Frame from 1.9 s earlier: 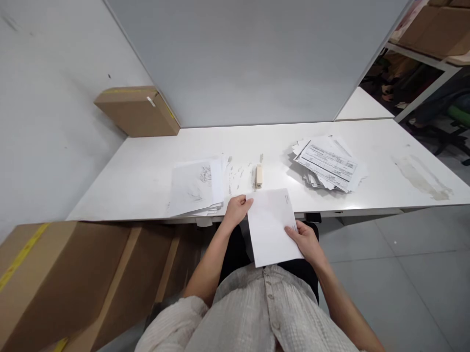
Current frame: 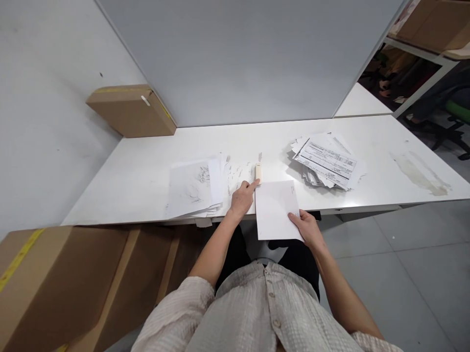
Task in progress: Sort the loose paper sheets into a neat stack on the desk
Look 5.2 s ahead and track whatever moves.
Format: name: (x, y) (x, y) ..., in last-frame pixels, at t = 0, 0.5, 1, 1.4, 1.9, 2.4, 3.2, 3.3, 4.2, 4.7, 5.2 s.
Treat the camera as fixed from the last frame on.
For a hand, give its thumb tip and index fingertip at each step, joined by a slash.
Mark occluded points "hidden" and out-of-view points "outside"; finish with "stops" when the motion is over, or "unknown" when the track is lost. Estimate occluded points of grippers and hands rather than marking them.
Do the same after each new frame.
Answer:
white paper set with small corner marking: (278, 210) (251, 208) (198, 189) stops
white paper set with printed form: (327, 160) (327, 160) (327, 160) (324, 158) (322, 158) (321, 151) (266, 195) (267, 196) (273, 198) (269, 201) (281, 182)
right hand: (289, 213)/(287, 212) (267, 204)/(266, 206) (214, 184)/(221, 184) (310, 169)/(315, 160) (323, 166)/(322, 170) (333, 166)/(329, 167) (314, 164)/(312, 168) (317, 164)/(313, 169) (304, 179)/(304, 183) (288, 184)/(286, 185) (303, 178)/(301, 177)

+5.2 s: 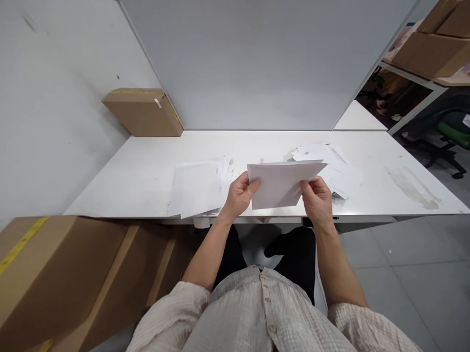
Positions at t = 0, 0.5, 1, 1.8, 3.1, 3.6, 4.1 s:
white paper set with printed form: (281, 184) (275, 186) (263, 176) (273, 188) (274, 204) (277, 228) (277, 219)
left hand: (258, 181)/(260, 175) (255, 185)/(258, 188) (239, 177)/(240, 181) (249, 190)/(249, 186) (248, 197)/(250, 200) (257, 207)/(255, 208) (253, 195)/(254, 187)
right hand: (302, 182)/(301, 182) (293, 186)/(292, 186) (289, 199)/(289, 195) (301, 191)/(301, 192) (305, 205)/(302, 198) (294, 228)/(291, 209) (289, 228)/(284, 214)

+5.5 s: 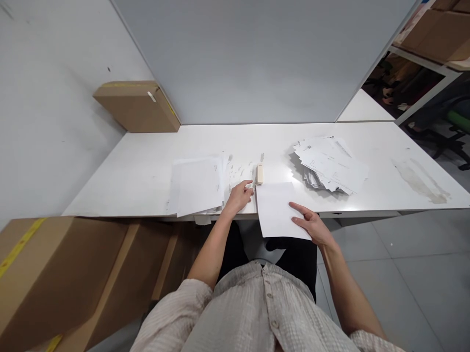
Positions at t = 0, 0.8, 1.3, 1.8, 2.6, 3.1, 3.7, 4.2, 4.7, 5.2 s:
white paper set with printed form: (281, 209) (281, 214) (281, 212) (281, 209) (287, 210) (200, 172) (195, 190) stops
plain white paper set: hidden hidden hidden hidden hidden hidden (323, 159) (325, 158) (322, 164) (298, 208)
left hand: (251, 189)/(253, 182) (255, 188)/(256, 180) (254, 186)/(257, 178) (253, 184)/(258, 173) (249, 189)/(258, 177) unknown
right hand: (293, 217)/(290, 204) (294, 222)/(289, 208) (292, 219)/(289, 206) (292, 217)/(289, 204) (299, 218)/(297, 203) (222, 183)/(216, 163) (253, 175)/(254, 170) (319, 169)/(316, 173) (332, 166)/(329, 163) (319, 199)/(314, 203)

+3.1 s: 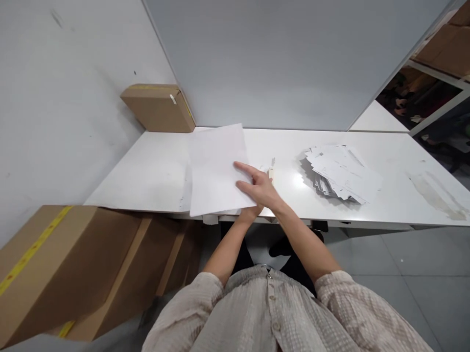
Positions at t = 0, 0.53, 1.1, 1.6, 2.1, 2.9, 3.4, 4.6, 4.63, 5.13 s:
white paper set with printed form: (219, 171) (209, 189) stops
plain white paper set: hidden (337, 166) (338, 165) (337, 170) (313, 211) (303, 208) (292, 200) (291, 202) (291, 206) (302, 221)
right hand: (238, 183)/(233, 164) (266, 178)/(266, 173) (331, 176)/(327, 179) (346, 173)/(343, 171) (334, 205)/(327, 208) (324, 195)/(322, 201) (314, 195)/(317, 186) (303, 206)/(302, 207) (303, 208)/(302, 210) (310, 224)/(307, 224)

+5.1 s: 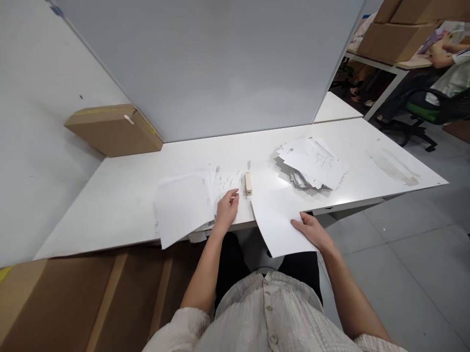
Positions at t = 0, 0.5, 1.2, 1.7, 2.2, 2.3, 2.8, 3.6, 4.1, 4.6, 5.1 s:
plain white paper set: (283, 220) (272, 215) (271, 213) (280, 222) (189, 205) (183, 207) stops
white paper set with faint handwriting: hidden hidden hidden hidden hidden hidden (308, 160) (290, 169) (267, 210) (267, 209) (310, 196)
left hand: (238, 197)/(239, 191) (241, 195)/(247, 185) (239, 198)/(248, 188) unknown
right hand: (292, 221)/(290, 221) (281, 215)/(279, 215) (281, 214)/(279, 213) (289, 215)/(285, 212) (197, 199)/(202, 198) (202, 197)/(209, 195) (293, 169)/(294, 164) (301, 173)/(304, 181) (286, 199)/(287, 209) (284, 198)/(289, 208) (325, 194)/(327, 198)

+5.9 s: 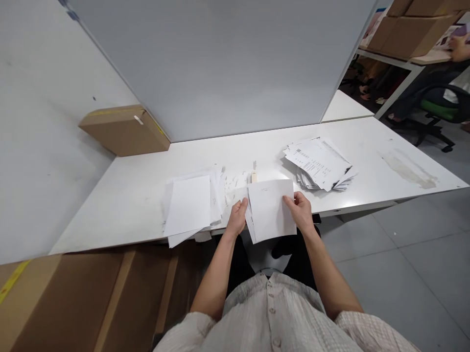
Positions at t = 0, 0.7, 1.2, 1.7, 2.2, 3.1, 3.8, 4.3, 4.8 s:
white paper set with faint handwriting: (272, 209) (265, 212) (265, 213) (266, 213) (272, 220) (276, 217) (275, 217) (231, 211) (192, 203)
left hand: (247, 198)/(255, 197) (247, 200)/(254, 202) (248, 200)/(253, 206) (248, 199)/(255, 199) (258, 209)/(257, 202) (249, 196)/(254, 186) (245, 200)/(254, 188) unknown
right hand: (285, 197)/(288, 202) (277, 198)/(281, 203) (276, 199)/(284, 206) (278, 207)/(281, 209) (281, 215)/(278, 206) (284, 212)/(281, 205) (283, 212)/(281, 205) (244, 199)/(240, 191) (225, 189)/(224, 187)

